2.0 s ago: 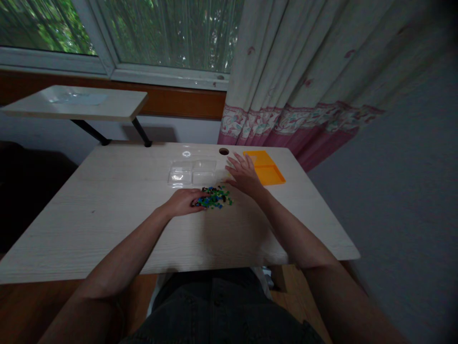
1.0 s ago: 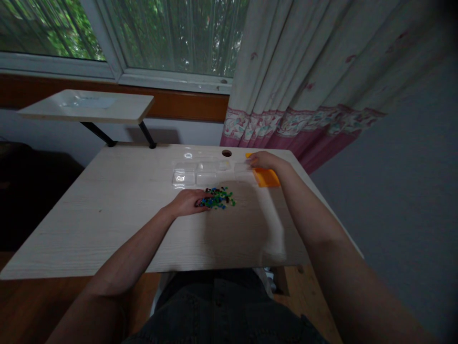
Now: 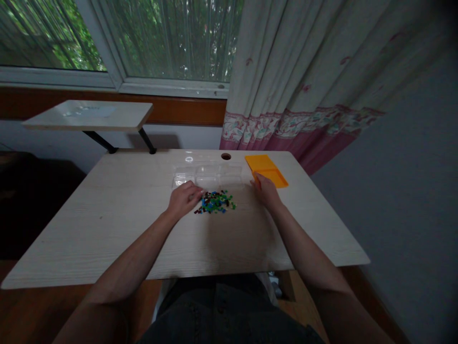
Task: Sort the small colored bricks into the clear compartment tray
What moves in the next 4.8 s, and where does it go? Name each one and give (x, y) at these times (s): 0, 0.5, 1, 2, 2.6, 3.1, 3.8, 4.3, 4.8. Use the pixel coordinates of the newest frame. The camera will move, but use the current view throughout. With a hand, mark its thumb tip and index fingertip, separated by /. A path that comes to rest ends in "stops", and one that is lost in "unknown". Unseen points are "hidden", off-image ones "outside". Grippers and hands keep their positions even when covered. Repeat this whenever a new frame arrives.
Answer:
orange hinged box: (266, 171) (255, 172) stops
small green brick: hidden hidden hidden (233, 205) (234, 205) (237, 194) (245, 183) stops
left hand: (202, 192)/(203, 191) (197, 192)/(197, 184) (198, 193)/(202, 186) (194, 193)/(198, 187) (193, 193)/(198, 189) (193, 193)/(198, 189) (193, 195)/(200, 191) (197, 199)/(203, 195) (207, 217)/(208, 211)
right hand: (253, 181)/(253, 172) (240, 189)/(241, 177) (242, 190)/(241, 180) (234, 208)/(232, 204) (235, 207)/(233, 206) (238, 194)/(235, 194) (247, 184)/(245, 182) stops

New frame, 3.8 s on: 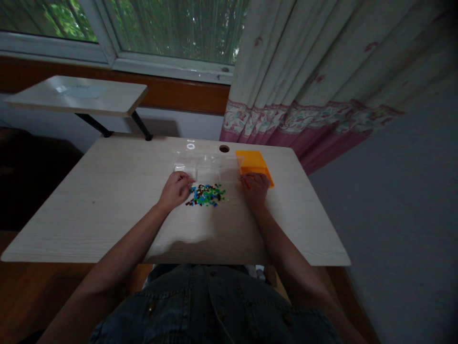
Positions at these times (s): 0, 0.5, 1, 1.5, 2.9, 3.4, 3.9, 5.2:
small green brick: hidden hidden hidden hidden (213, 185) (230, 179) (238, 178) hidden
left hand: (187, 186)/(194, 182) (190, 190)/(197, 187) (199, 209)/(200, 202) (199, 207)/(201, 204) (209, 187)/(207, 188) (205, 191)/(206, 190) (211, 200)/(210, 197) (209, 191)/(209, 193)
right hand: (243, 179)/(242, 176) (242, 180)/(242, 177) (241, 180)/(241, 179) (241, 181)/(240, 180) (214, 186)/(210, 187) (235, 178)/(234, 179) (242, 177)/(243, 178) (215, 193)/(213, 192)

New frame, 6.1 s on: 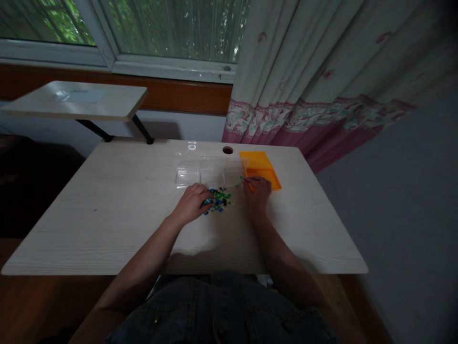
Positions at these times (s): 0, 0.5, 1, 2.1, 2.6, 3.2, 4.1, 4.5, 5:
left hand: (213, 204)/(214, 199) (214, 201)/(216, 196) (214, 200)/(214, 198) (215, 195)/(213, 200) (208, 191)/(208, 195) (207, 197)/(207, 194) (208, 199)/(207, 199) (211, 192)/(209, 194) (214, 193)/(211, 197)
right hand: (245, 180)/(244, 179) (243, 182)/(241, 178) (240, 183)/(238, 180) (217, 199)/(215, 198) (247, 180)/(247, 180) (246, 181)/(244, 181) (241, 184)/(238, 183) (219, 198)/(215, 193) (217, 198)/(215, 197)

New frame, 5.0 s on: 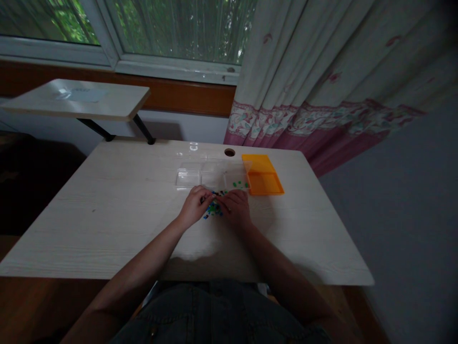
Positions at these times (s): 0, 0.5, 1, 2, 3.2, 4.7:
left hand: (215, 196)/(212, 200) (211, 198)/(211, 198) (209, 202)/(212, 199) (212, 198)/(210, 199) (212, 197)/(215, 190) (214, 211)/(214, 206)
right hand: (218, 201)/(215, 200) (244, 185)/(242, 184) (245, 185)/(242, 182) (236, 189)/(234, 187) (218, 202)/(216, 201) (246, 185)/(243, 182)

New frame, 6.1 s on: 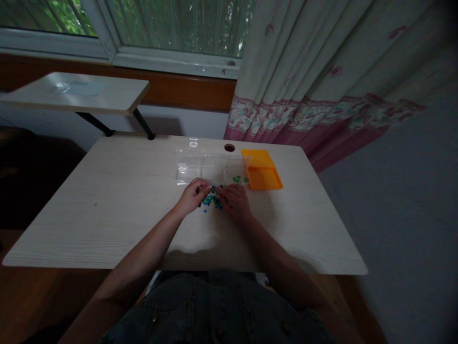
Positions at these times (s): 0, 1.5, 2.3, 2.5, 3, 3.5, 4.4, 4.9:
left hand: (211, 187)/(209, 190) (217, 196)/(213, 196) (210, 186)/(211, 188) (210, 186)/(212, 187) (210, 186)/(212, 186) (212, 189)/(213, 193) (208, 186)/(209, 189) (209, 190)/(209, 190)
right hand: (220, 196)/(215, 190) (217, 196)/(214, 192) (243, 179)/(243, 180) (247, 178)/(247, 179) (249, 177)/(248, 178) (218, 195)/(215, 190) (246, 180)/(245, 179) (246, 179)/(245, 178)

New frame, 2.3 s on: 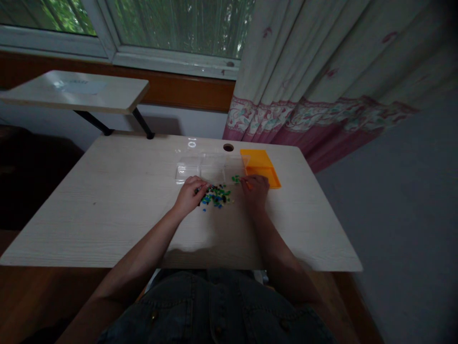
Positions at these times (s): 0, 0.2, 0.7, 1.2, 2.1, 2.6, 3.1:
left hand: (209, 185)/(210, 188) (209, 186)/(211, 186) (209, 185)/(211, 186) (211, 188)/(212, 192) (207, 186)/(208, 188) (208, 189)/(208, 190) (209, 201)/(211, 197)
right hand: (242, 179)/(241, 179) (245, 178)/(246, 179) (247, 177)/(246, 178) (217, 194)/(214, 189) (245, 179)/(244, 179) stops

